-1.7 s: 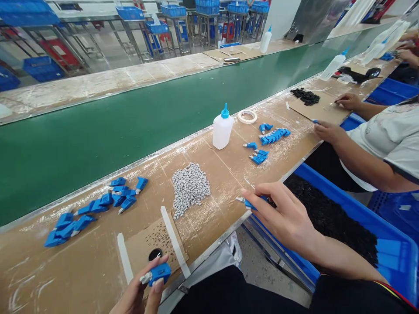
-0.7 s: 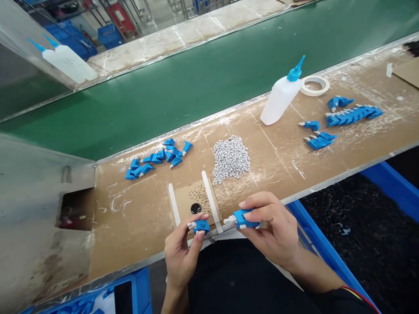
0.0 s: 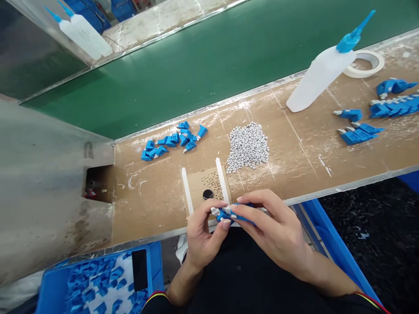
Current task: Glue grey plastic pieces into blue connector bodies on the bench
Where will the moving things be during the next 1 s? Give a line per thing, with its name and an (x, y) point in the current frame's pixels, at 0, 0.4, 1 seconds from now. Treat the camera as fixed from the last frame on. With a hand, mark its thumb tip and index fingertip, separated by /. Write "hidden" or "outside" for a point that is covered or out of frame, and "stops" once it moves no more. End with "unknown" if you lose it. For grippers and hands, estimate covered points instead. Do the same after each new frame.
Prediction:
blue connector with white tip: (222, 215) (220, 220) (212, 223)
blue connector with white tip: (241, 214) (239, 220) (244, 223)
left hand: (227, 218)/(225, 206) (227, 224)/(225, 209) (201, 231)/(218, 205)
right hand: (240, 213)/(229, 211) (237, 221)/(237, 232) (239, 219)/(244, 229)

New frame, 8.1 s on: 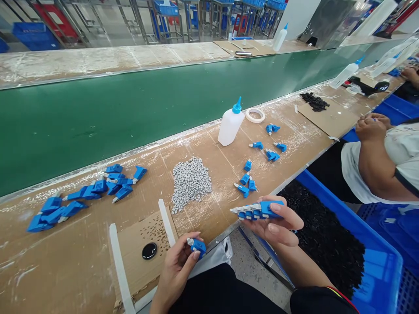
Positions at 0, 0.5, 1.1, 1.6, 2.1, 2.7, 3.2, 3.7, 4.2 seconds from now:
stacked row of blue connectors: (259, 211) (263, 194) (304, 143) (303, 144) (303, 144) hidden hidden hidden hidden
small bunch of blue connectors: (272, 155) (272, 155) (272, 155) (275, 155) (269, 180) (264, 204) (261, 193) (277, 154) (279, 145)
left hand: (197, 248)/(199, 237) (197, 247)/(199, 237) (196, 248)/(197, 237) (197, 249)/(198, 237) (197, 250)/(198, 238) (197, 250)/(199, 238) (197, 250)/(199, 238) (196, 251)/(199, 238) (195, 257)/(200, 246)
right hand: (244, 211)/(269, 231) (249, 192)/(276, 187) (287, 140)/(300, 134) (267, 158)/(276, 149) (259, 181)/(277, 174) (254, 200)/(284, 206) (251, 195)/(258, 188) (273, 155)/(274, 149) (232, 199)/(230, 192)

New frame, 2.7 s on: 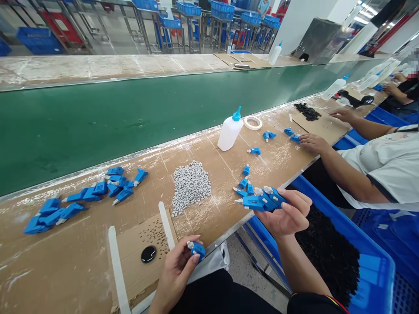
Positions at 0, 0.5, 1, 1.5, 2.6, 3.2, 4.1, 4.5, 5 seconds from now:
small bunch of blue connectors: (263, 201) (259, 194) (274, 159) (276, 151) stops
blue connector with white tip: hidden hidden hidden (229, 201) (194, 239) stops
right hand: (253, 202)/(281, 207) (249, 197)/(256, 191) (270, 160)/(271, 155) (232, 201)/(230, 195) (238, 197)/(242, 189) (253, 191)/(257, 185) (252, 190)/(255, 183) (242, 179)/(243, 168) (244, 192)/(236, 193)

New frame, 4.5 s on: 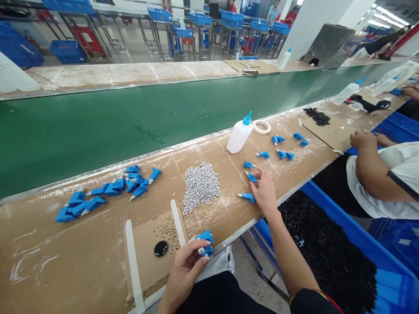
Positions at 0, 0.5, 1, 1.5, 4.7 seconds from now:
white glue bottle with blue nozzle: (240, 135) (240, 135) (240, 135) (240, 135) (232, 127)
blue connector with white tip: (251, 177) (247, 184) (248, 186) (248, 186) hidden
left hand: (206, 255)/(209, 245) (208, 255)/(210, 246) (209, 255)/(212, 245) (210, 258)/(212, 245) (53, 280)/(60, 264)
right hand: (250, 181)/(252, 170) (253, 194)/(245, 195) (253, 174)/(252, 167) (252, 167)/(252, 166) (217, 122)/(237, 112)

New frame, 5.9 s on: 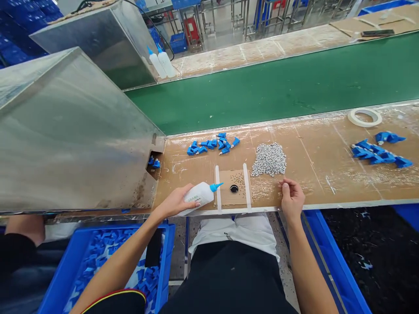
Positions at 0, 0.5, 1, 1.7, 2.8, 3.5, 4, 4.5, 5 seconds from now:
white glue bottle with blue nozzle: (198, 196) (201, 187) (215, 181) (211, 178) (212, 178) (201, 190) (210, 219) (208, 220) (206, 211)
left hand: (200, 202)/(197, 195) (200, 193)/(195, 185) (210, 186)/(211, 178) (212, 180)/(217, 176) (211, 185)/(218, 176) (205, 195)/(199, 188) (215, 214)/(213, 212) (216, 213)/(213, 213) (217, 204)/(212, 206)
right hand: (284, 182)/(282, 181) (279, 183)/(276, 182) (281, 184)/(277, 183) (281, 184)/(277, 184) (281, 185)/(276, 184) (281, 186)/(277, 185) (209, 225)/(210, 214) (209, 220)/(209, 213) (208, 211)/(205, 208)

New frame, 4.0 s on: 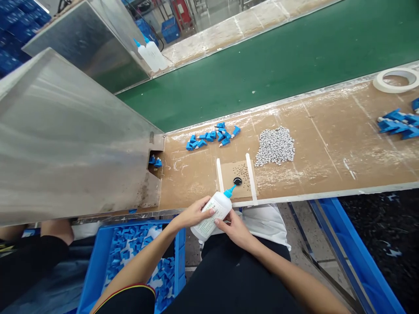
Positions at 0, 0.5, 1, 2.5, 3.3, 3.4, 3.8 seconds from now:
white glue bottle with blue nozzle: (213, 215) (211, 215) (207, 207) (211, 186) (213, 181) (213, 181) (216, 180)
left hand: (217, 209)/(216, 207) (217, 208)/(216, 208) (217, 199)/(214, 201) (232, 185)/(212, 183) (237, 184)/(216, 180) (236, 183)/(216, 178) (240, 182)/(218, 178)
right hand: (211, 221)/(213, 209) (211, 216)/(212, 208) (208, 207)/(208, 203) (222, 184)/(214, 179) (223, 181)/(215, 178) (223, 181)/(215, 178) (227, 179)/(218, 178)

